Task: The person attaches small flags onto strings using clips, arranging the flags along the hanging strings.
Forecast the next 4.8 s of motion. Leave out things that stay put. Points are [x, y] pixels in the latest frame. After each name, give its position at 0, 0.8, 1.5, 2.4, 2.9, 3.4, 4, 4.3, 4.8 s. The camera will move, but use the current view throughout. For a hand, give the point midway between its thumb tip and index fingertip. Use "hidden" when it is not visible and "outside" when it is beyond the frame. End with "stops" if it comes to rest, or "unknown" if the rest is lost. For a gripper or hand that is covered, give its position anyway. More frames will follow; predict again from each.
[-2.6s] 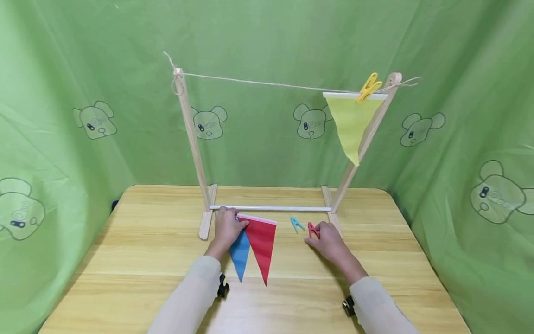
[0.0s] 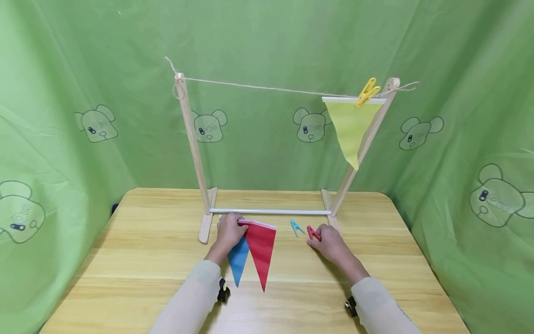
red triangular flag: [260, 246] [260, 244] [259, 243] [258, 238] [259, 236] [258, 233] [259, 225] [260, 223] [261, 219]
red clothespin: [313, 233] [314, 228] [314, 223] [313, 215] [314, 212] [313, 211] [315, 206] [317, 203] [315, 199]
left hand: [260, 224] [260, 221] [261, 219] [261, 215] [263, 214] [263, 211] [263, 206] [264, 203] [265, 200]
right hand: [325, 239] [326, 235] [327, 226] [328, 218] [328, 214] [328, 212] [330, 206] [331, 204] [331, 201]

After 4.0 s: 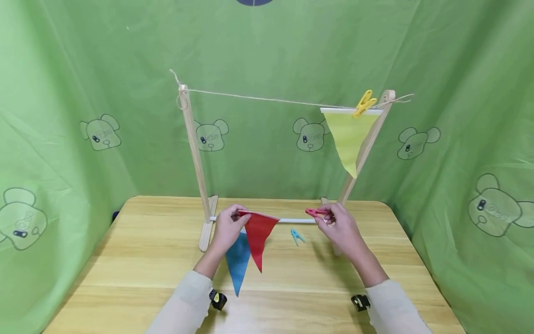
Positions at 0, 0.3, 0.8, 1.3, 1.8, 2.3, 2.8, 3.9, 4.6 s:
red triangular flag: [259, 233] [259, 231] [261, 226] [262, 220] [261, 213] [260, 207] [262, 203] [264, 194] [263, 184]
red clothespin: [315, 213] [316, 211] [315, 207] [313, 199] [314, 194] [314, 187] [313, 183] [308, 167] [304, 155]
left hand: [263, 213] [264, 211] [265, 208] [265, 202] [263, 196] [261, 189] [262, 184] [263, 173] [262, 164]
right hand: [330, 214] [331, 212] [331, 208] [329, 201] [330, 196] [330, 189] [330, 185] [327, 168] [324, 157]

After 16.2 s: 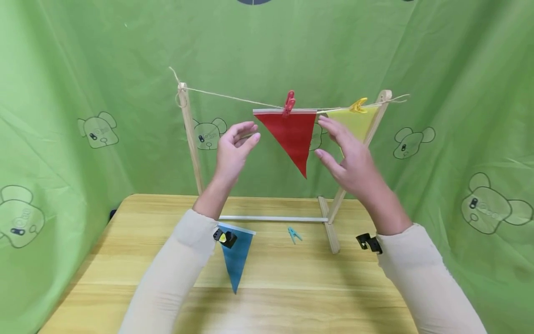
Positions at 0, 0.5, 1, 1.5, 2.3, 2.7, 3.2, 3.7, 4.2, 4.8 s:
left hand: [270, 130] [269, 144] [266, 162] [265, 182] [253, 202] [247, 209] [244, 217] [239, 222] stops
right hand: [330, 137] [329, 158] [323, 179] [325, 192] [319, 214] [313, 222] [307, 227] [305, 232] [307, 235] [306, 237]

